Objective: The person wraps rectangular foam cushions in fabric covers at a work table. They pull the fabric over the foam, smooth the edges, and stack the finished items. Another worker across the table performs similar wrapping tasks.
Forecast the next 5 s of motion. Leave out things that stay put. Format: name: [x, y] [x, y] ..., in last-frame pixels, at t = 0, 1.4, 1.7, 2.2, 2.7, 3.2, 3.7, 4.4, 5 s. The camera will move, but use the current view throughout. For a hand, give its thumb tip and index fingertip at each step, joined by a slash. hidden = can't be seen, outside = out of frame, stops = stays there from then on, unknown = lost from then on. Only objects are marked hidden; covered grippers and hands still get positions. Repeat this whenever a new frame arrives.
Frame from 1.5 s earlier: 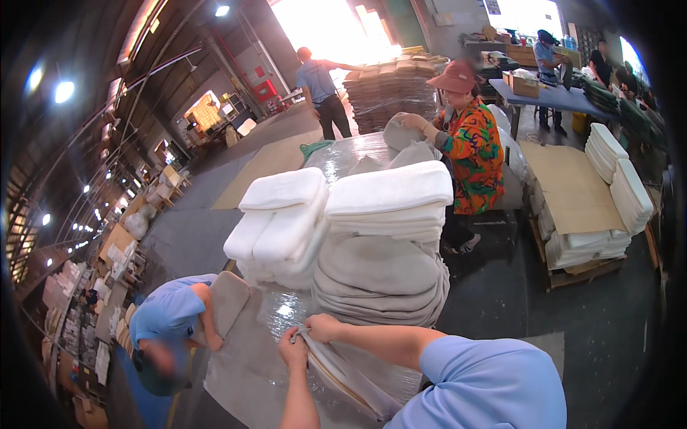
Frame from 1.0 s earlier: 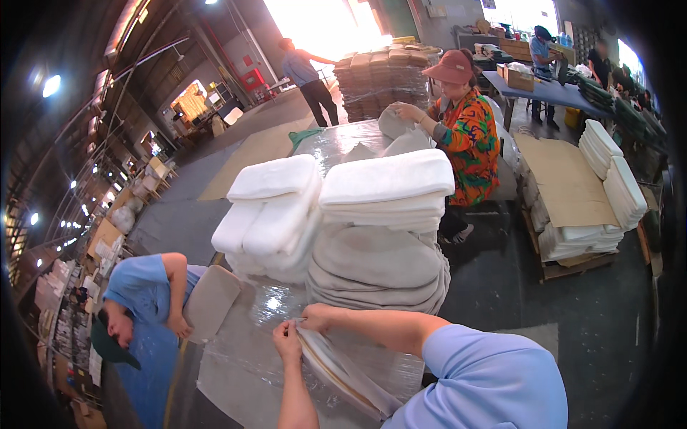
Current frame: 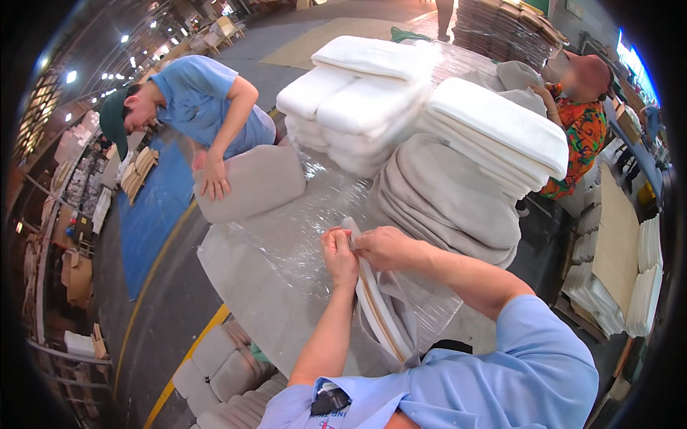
grey fabric-covered cushion: [378, 306] [361, 297] [375, 303] [380, 301] [376, 311] [353, 319] [339, 333] [335, 337] [334, 338]
left hand: [337, 230]/[347, 234] [356, 352]/[328, 335] [365, 362]/[344, 340] [313, 383]/[287, 363] [335, 387]/[336, 369] [271, 374]/[285, 356] [241, 298]/[268, 290] [247, 284]/[259, 275] [251, 280]/[260, 273]
right hand: [357, 251]/[364, 250] [387, 220]/[377, 229] [399, 223]/[393, 237] [411, 211]/[407, 224] [414, 208]/[415, 221] [426, 250]/[428, 258] [393, 319]/[399, 330] [243, 270]/[244, 283] [252, 274]/[245, 272]

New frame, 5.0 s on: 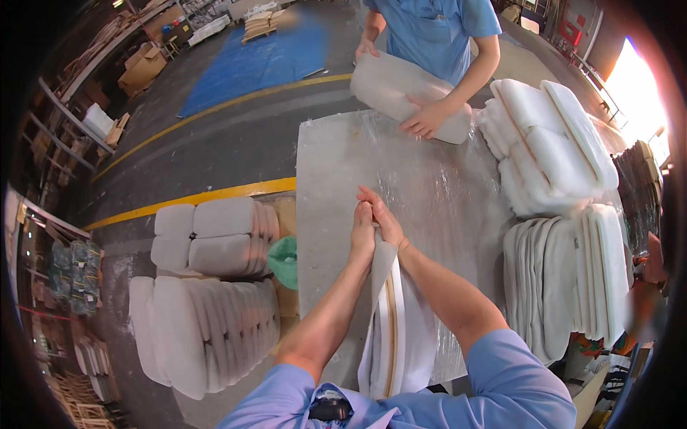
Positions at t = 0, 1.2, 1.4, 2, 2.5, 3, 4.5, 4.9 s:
grey fabric-covered cushion: [393, 320] [405, 312] [418, 324] [375, 350] [414, 361] [398, 373] [447, 281] [404, 378]
left hand: [362, 200]/[367, 200] [344, 293]/[363, 285] [371, 286]/[388, 286] [395, 322]/[391, 327] [400, 330]/[393, 327] [366, 350]/[355, 352] [397, 365]/[390, 352] [332, 362]/[344, 357]
right hand: [377, 199]/[358, 186] [448, 336]/[436, 300] [442, 344]/[450, 309] [505, 327]/[494, 306] [459, 337]/[460, 317] [432, 324]/[428, 328] [487, 339]/[503, 283] [455, 385]/[438, 371]

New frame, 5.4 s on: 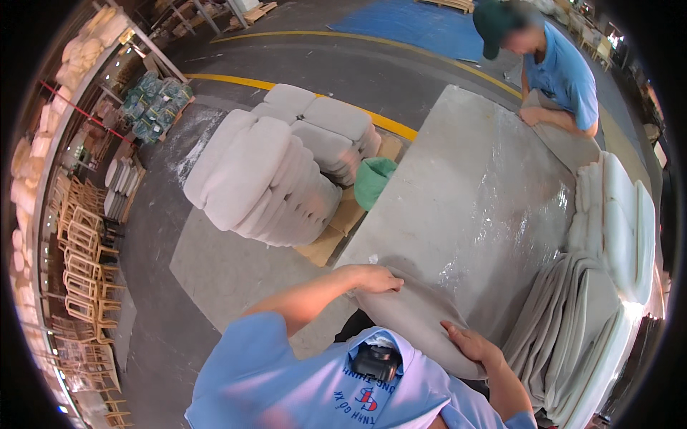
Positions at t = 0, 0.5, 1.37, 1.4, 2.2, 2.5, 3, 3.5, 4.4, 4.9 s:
grey fabric-covered cushion: [422, 320] [424, 322] [332, 238] [323, 232] [222, 136] [201, 124] [220, 136] [226, 135] [273, 162] [273, 162]
left hand: [402, 283]/[395, 291] [377, 253]/[377, 263] [289, 216]/[303, 208] [283, 219]/[296, 211] [253, 210]/[278, 208] [262, 180]/[281, 183] [227, 166]/[232, 167] [243, 157]/[235, 155] [283, 158]/[293, 151] [349, 227]/[358, 223]
right hand: [449, 328]/[444, 323] [491, 335]/[495, 328] [458, 276]/[465, 254] [451, 261]/[464, 238] [273, 171]/[291, 158] [264, 110]/[276, 111] [282, 131]/[298, 132] [285, 134]/[303, 134] [377, 274]/[387, 274] [475, 366]/[478, 361]

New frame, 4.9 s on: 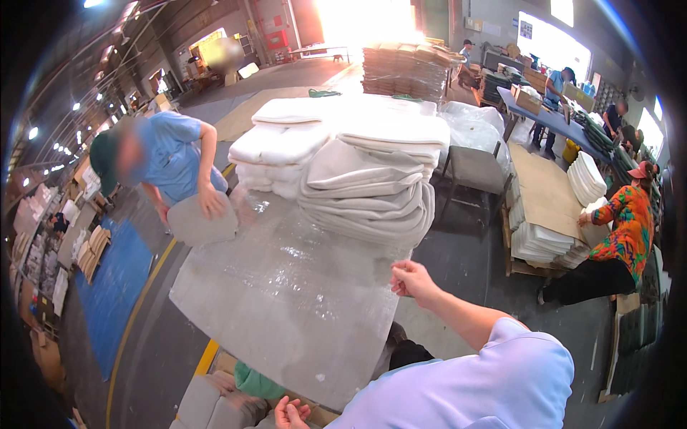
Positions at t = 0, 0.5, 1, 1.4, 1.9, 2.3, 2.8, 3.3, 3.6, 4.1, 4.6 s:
white foam pad: [394, 128] [394, 128] [386, 129] [396, 118] [352, 152] [324, 329] [333, 340] [340, 337] stops
left hand: [289, 402]/[286, 395] [311, 327]/[313, 324] [295, 344]/[290, 342] [300, 339]/[300, 338] [290, 360]/[291, 358] [279, 389]/[284, 382] [306, 399]/[297, 400] [308, 319]/[300, 309] [337, 277]/[340, 269] [342, 280]/[343, 275] [343, 279]/[342, 275]
right hand: [393, 268]/[390, 267] [450, 142]/[451, 143] [432, 126]/[435, 136] [432, 118]/[438, 120] [420, 146]/[424, 137] [364, 284]/[363, 274] [377, 290]/[379, 282] [383, 300]/[382, 305] [370, 292]/[373, 301] [377, 301]/[380, 306] [383, 298]/[385, 304]

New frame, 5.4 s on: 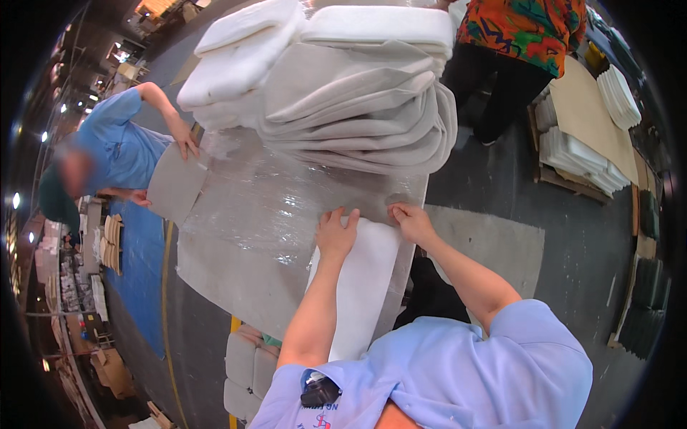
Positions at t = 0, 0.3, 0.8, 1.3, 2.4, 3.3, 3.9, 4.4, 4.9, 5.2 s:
white foam pad: [360, 287] [360, 287] [344, 288] [342, 303] [345, 296] [333, 304] [345, 294] [349, 300] [343, 307] [342, 325]
left hand: [348, 214]/[340, 210] [343, 215]/[335, 217] [331, 279]/[315, 267] [323, 350]/[302, 353] [308, 355]/[307, 347] [262, 335]/[242, 320] [356, 301]/[348, 262] [381, 295]/[362, 261] [384, 302]/[348, 281] [386, 286]/[353, 275]
right hand: [389, 208]/[384, 207] [394, 209]/[391, 212] [373, 229]/[372, 207] [348, 215]/[355, 208] [355, 239]/[355, 226] [374, 289]/[363, 264] [368, 303]/[353, 277] [376, 280]/[363, 272] [399, 247]/[374, 230] [360, 246]/[355, 257]

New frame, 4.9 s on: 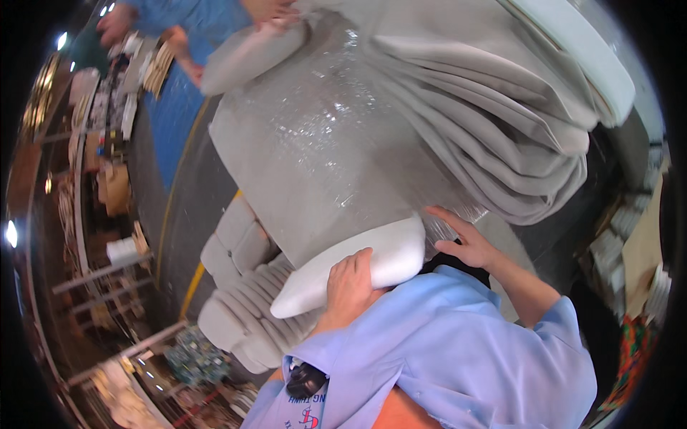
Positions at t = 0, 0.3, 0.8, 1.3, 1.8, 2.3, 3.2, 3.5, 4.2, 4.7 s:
white foam pad: [349, 266] [329, 278] [311, 292] [301, 297] [319, 289] [323, 292] [343, 277] [354, 270] [329, 297] [296, 336]
empty grey fabric cover: [472, 38] [472, 38] [472, 38] [472, 38] [472, 38] [472, 38] [472, 38] [472, 38] [354, 45] [204, 195]
left hand: [385, 284]/[369, 247] [397, 271]/[377, 242] [401, 267]/[365, 224] [348, 285]/[333, 259] [265, 279]/[280, 270] [331, 289]/[317, 265] [352, 282]/[342, 259] [361, 285]/[346, 258] [330, 285]/[318, 263] [208, 262]/[189, 238]
right hand: [432, 250]/[424, 213] [401, 223]/[390, 219] [386, 263]/[372, 212] [386, 283]/[358, 253] [376, 269]/[359, 253] [374, 268]/[358, 254] [395, 262]/[377, 242] [383, 156]/[377, 126] [274, 34]/[268, 18] [93, 149]/[99, 140]

